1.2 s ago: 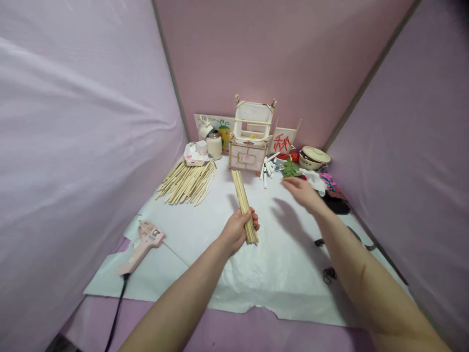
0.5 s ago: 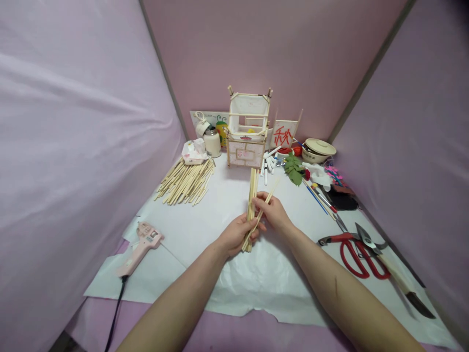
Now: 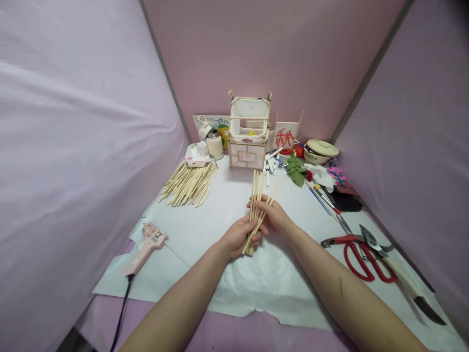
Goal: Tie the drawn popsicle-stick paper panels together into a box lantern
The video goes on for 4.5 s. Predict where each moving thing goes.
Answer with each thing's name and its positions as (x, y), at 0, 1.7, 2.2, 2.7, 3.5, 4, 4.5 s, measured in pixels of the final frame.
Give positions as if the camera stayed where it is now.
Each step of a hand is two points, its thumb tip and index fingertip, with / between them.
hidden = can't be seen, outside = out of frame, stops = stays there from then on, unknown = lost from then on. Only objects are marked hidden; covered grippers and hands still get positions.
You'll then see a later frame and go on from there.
bundle of wooden sticks: (256, 213) (265, 215) (274, 189) (271, 195) (270, 205) (261, 203) (271, 216)
left hand: (261, 217)/(264, 224) (173, 197)/(169, 203) (265, 215)/(266, 214) (261, 216)/(264, 210) (278, 232)/(276, 230) (276, 228)/(277, 226) (283, 244)/(288, 246)
right hand: (254, 203)/(253, 203) (259, 201)/(260, 204) (273, 185)/(266, 184) (266, 199)/(258, 195) (272, 207)/(258, 197) (267, 201)/(260, 188) (264, 225)/(253, 216)

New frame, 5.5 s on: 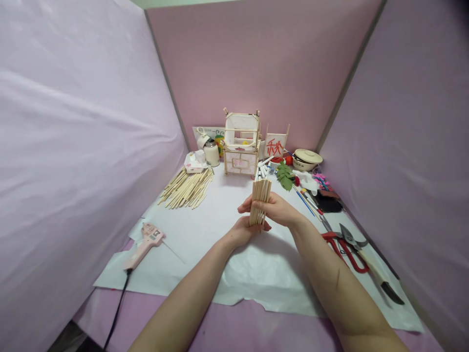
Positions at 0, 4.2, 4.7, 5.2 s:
bundle of wooden sticks: (259, 203) (288, 207) stops
right hand: (253, 203)/(246, 205) outside/(215, 344) outside/(218, 344) outside/(229, 351)

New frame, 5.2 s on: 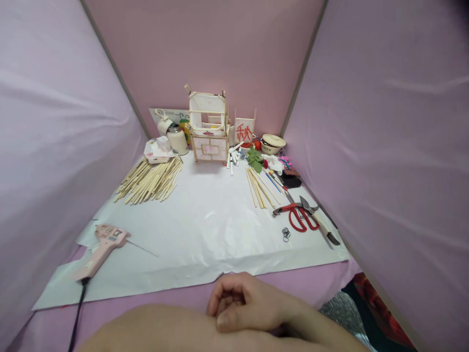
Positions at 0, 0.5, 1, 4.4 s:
crumpled white cloth: (273, 163) (273, 163) (267, 149) (263, 134)
left hand: (331, 321)/(333, 317) (266, 211)/(269, 216) (259, 208)/(263, 214) (265, 219)/(266, 226)
right hand: (214, 341)/(210, 321) (282, 173)/(291, 167) (284, 156)/(286, 157) unknown

